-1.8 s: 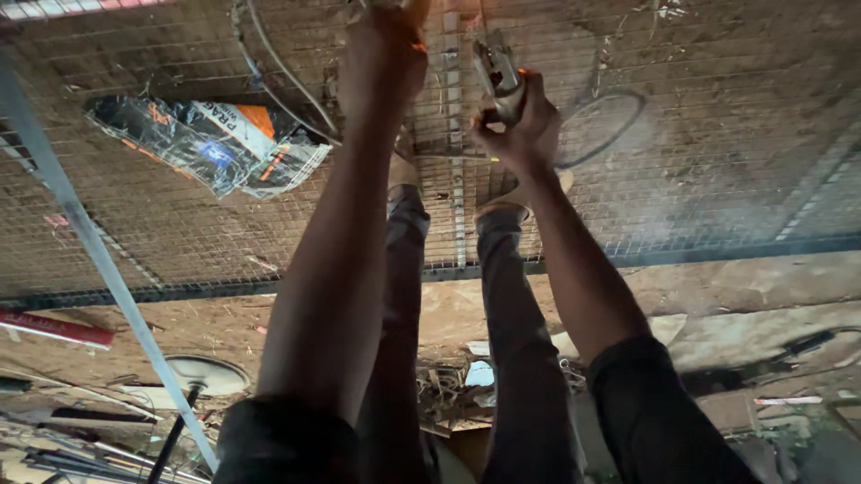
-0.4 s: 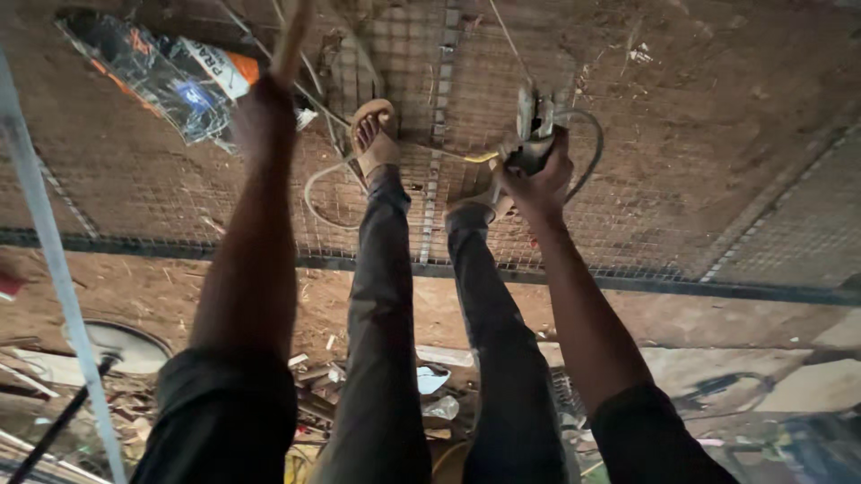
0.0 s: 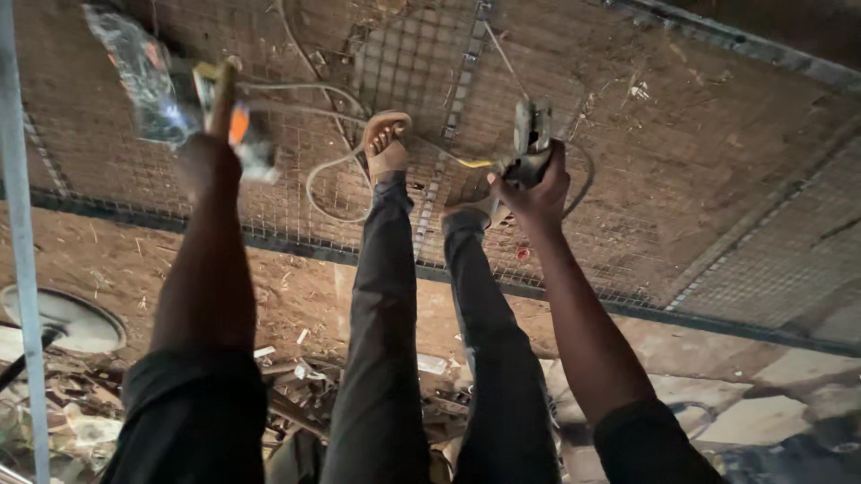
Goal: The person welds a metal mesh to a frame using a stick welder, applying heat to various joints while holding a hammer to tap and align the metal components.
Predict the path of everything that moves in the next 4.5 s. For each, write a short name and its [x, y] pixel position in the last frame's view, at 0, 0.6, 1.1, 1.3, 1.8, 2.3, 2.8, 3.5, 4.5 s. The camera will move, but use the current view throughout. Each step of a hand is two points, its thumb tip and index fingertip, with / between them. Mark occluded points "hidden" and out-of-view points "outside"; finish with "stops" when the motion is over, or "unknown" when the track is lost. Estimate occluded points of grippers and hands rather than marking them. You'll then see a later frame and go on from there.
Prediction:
wooden-handled hammer: [221, 105] outside outside outside outside outside outside outside outside
welding electrode holder with rod: [530, 140] [416, 95] [302, 36] [284, 26] [293, 15] [283, 9] [274, 0] [274, 1] [283, 1]
black and orange plastic bag: [168, 97] [80, 68] stops
left hand: [224, 145]/[212, 153] [193, 18]/[184, 26] outside outside outside outside outside outside outside
right hand: [493, 174]/[531, 151] [386, 126]/[428, 88] [296, 76]/[324, 30] [277, 65]/[299, 11] [301, 49]/[319, 29] [286, 51]/[307, 14] [279, 40]/[296, 2] [278, 41]/[294, 3] [284, 38]/outside

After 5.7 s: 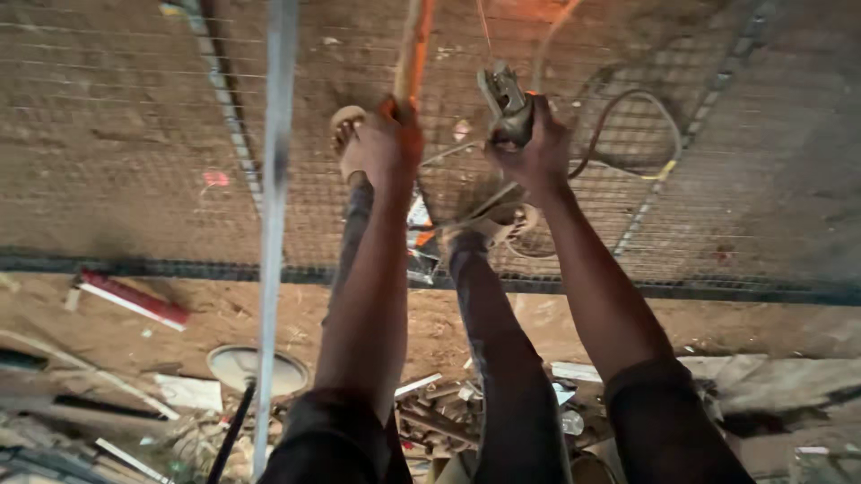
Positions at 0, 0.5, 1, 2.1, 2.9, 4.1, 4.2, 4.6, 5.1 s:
wooden-handled hammer: [410, 56] [343, 11] outside outside outside outside outside [348, 48] [221, 43]
welding electrode holder with rod: [509, 104] [426, 80] [425, 76] [428, 42] [444, 19] outside [441, 2] [425, 54] [328, 61]
left hand: [408, 96]/[401, 104] [325, 45]/[305, 56] [325, 2]/[308, 2] [337, 2]/[312, 2] [333, 12]/[320, 8] [332, 12]/[316, 11] [327, 19]/[311, 6] [338, 98]/[329, 97] [204, 102]/[200, 98]
right hand: [492, 130]/[521, 96] [443, 96]/[445, 61] [432, 109]/[445, 59] [419, 77]/[442, 50] [441, 73]/outside [439, 58]/outside [432, 66]/[434, 0] [413, 93]/[435, 51] [337, 97]/[343, 45]

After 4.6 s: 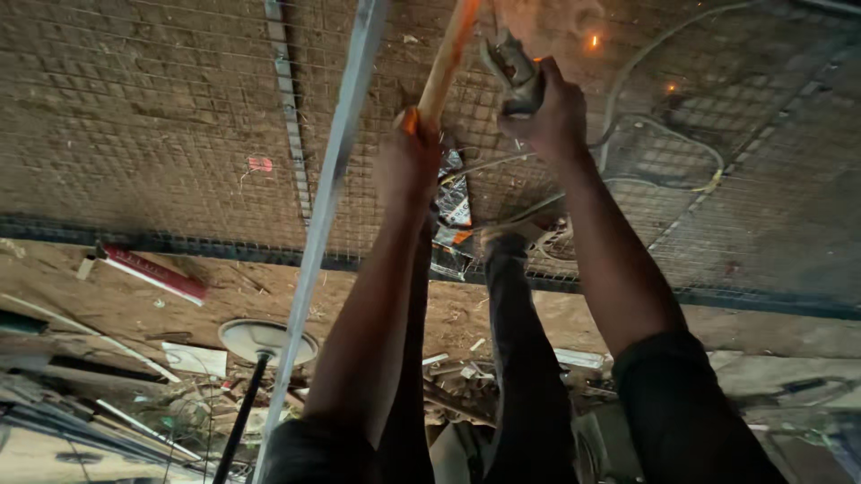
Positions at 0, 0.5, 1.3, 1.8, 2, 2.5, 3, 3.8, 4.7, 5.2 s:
wooden-handled hammer: [445, 67] [321, 57] [175, 6] [188, 17] outside outside outside outside outside outside
welding electrode holder with rod: [517, 75] [423, 78] [328, 47] [316, 31] [313, 40] [301, 44] [278, 55] [291, 51] [286, 39] [291, 39]
left hand: [431, 118]/[415, 112] [300, 119]/[289, 110] [170, 44]/[173, 57] [201, 78]/[197, 96] [190, 62]/[177, 79] [149, 33]/[146, 50] [135, 54]/[132, 69] [133, 36]/[120, 51] [146, 38]/[134, 53] [132, 35]/[131, 53]
right hand: [497, 113]/[528, 74] [425, 115]/[443, 65] [351, 80]/[339, 13] [334, 71]/[333, 21] [328, 75]/[326, 26] [320, 79]/[321, 33] [297, 79]/[290, 42] [314, 71]/[306, 36] [309, 69]/[300, 26] [317, 70]/[307, 24]

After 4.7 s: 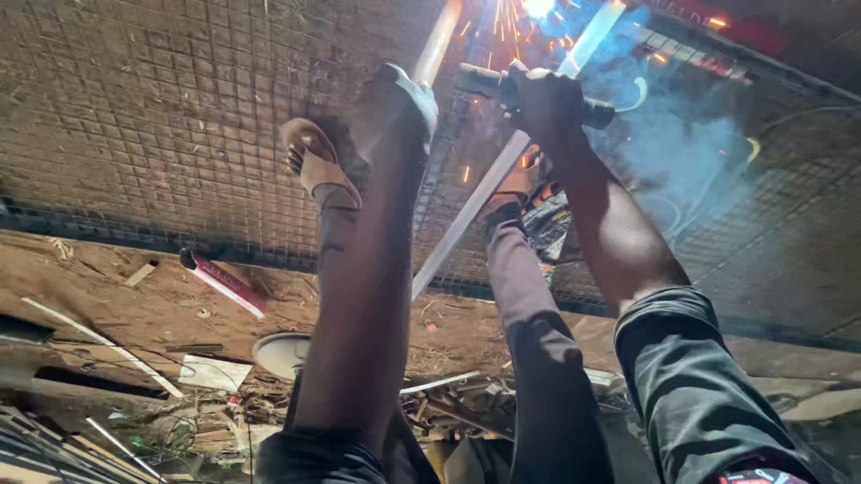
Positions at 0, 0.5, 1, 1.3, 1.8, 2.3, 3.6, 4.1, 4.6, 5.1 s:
wooden-handled hammer: [436, 44] [435, 45] [415, 53] [255, 54] hidden hidden hidden hidden outside [113, 31]
welding electrode holder with rod: [494, 86] [493, 86] [472, 98] [399, 60] [392, 37] [397, 38] outside outside outside [185, 12]
left hand: [423, 81]/[396, 90] [418, 78]/[397, 91] [392, 94]/[372, 107] [242, 100]/[242, 105] outside/[189, 19] outside/[178, 13] outside/[166, 7] outside/[163, 4] outside/[175, 3] [125, 95]/[135, 106]
right hand: [505, 114]/[517, 79] [508, 116]/[517, 76] [472, 127]/[492, 90] [416, 84]/[420, 39] [410, 69]/[415, 26] [408, 65]/[414, 35] outside outside [367, 34]/outside [218, 52]/outside

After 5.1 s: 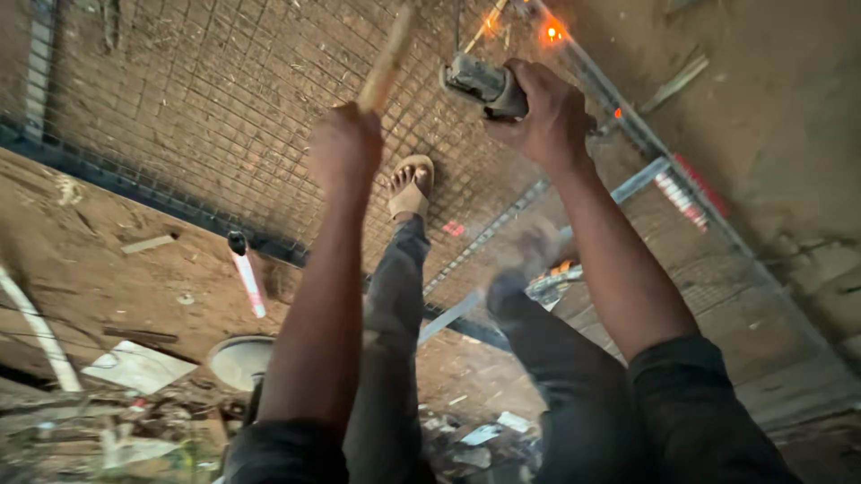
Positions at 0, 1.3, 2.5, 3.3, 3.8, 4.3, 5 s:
wooden-handled hammer: [386, 60] [340, 14] outside outside outside outside outside
welding electrode holder with rod: [488, 86] [457, 61] [466, 76] [469, 75] [470, 81] [482, 35] [598, 22]
left hand: [371, 109]/[358, 115] [299, 21]/[294, 32] outside [309, 5]/outside outside outside outside
right hand: [488, 117]/[505, 67] [459, 93]/[477, 50] [463, 103]/[481, 63] [465, 99]/[485, 58] [469, 103]/[487, 65] [467, 76]/[485, 28] [550, 70]/[596, 13]

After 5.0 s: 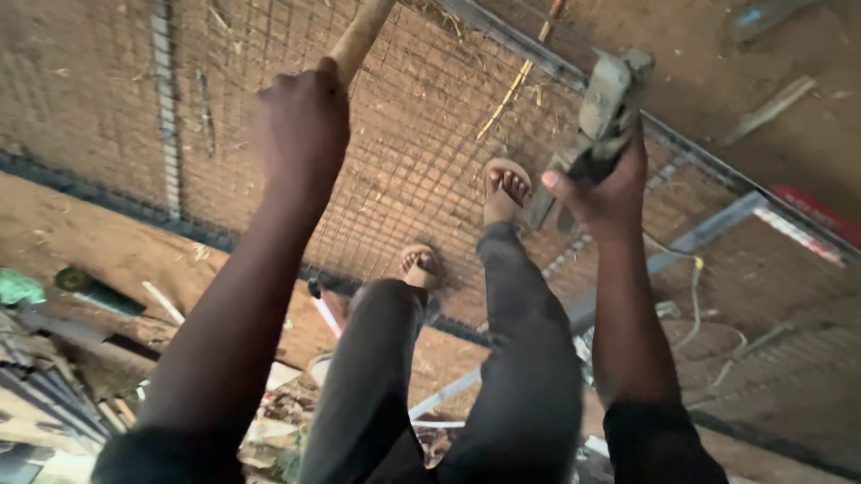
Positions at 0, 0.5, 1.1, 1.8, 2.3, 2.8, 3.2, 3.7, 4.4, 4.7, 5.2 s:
wooden-handled hammer: [359, 38] outside [348, 3] [387, 76] [394, 83] [399, 100] [388, 72] [391, 78] [396, 100] stops
welding electrode holder with rod: [603, 121] [637, 201] [552, 56] [545, 109] [505, 118] [475, 97] [467, 47] [475, 62] [470, 52] [471, 49] [475, 38]
left hand: [334, 74]/[323, 84] [346, 16]/[339, 10] [323, 49]/[320, 61] [357, 149]/[359, 145] [362, 140]/[356, 172] [369, 158]/[364, 184] [357, 127]/[357, 156] [362, 134]/[357, 168] [382, 150]/[375, 172] [379, 156]/[372, 170] [388, 155]/[375, 183]
right hand: [550, 177]/[603, 106] [558, 256]/[638, 181] [464, 133]/[549, 58] [481, 160]/[543, 116] [453, 160]/[506, 121] [441, 125]/[480, 81] [440, 85]/[473, 54] [447, 98]/[477, 66] [441, 101]/[477, 56] [443, 91]/[473, 63] [447, 83]/[462, 70]

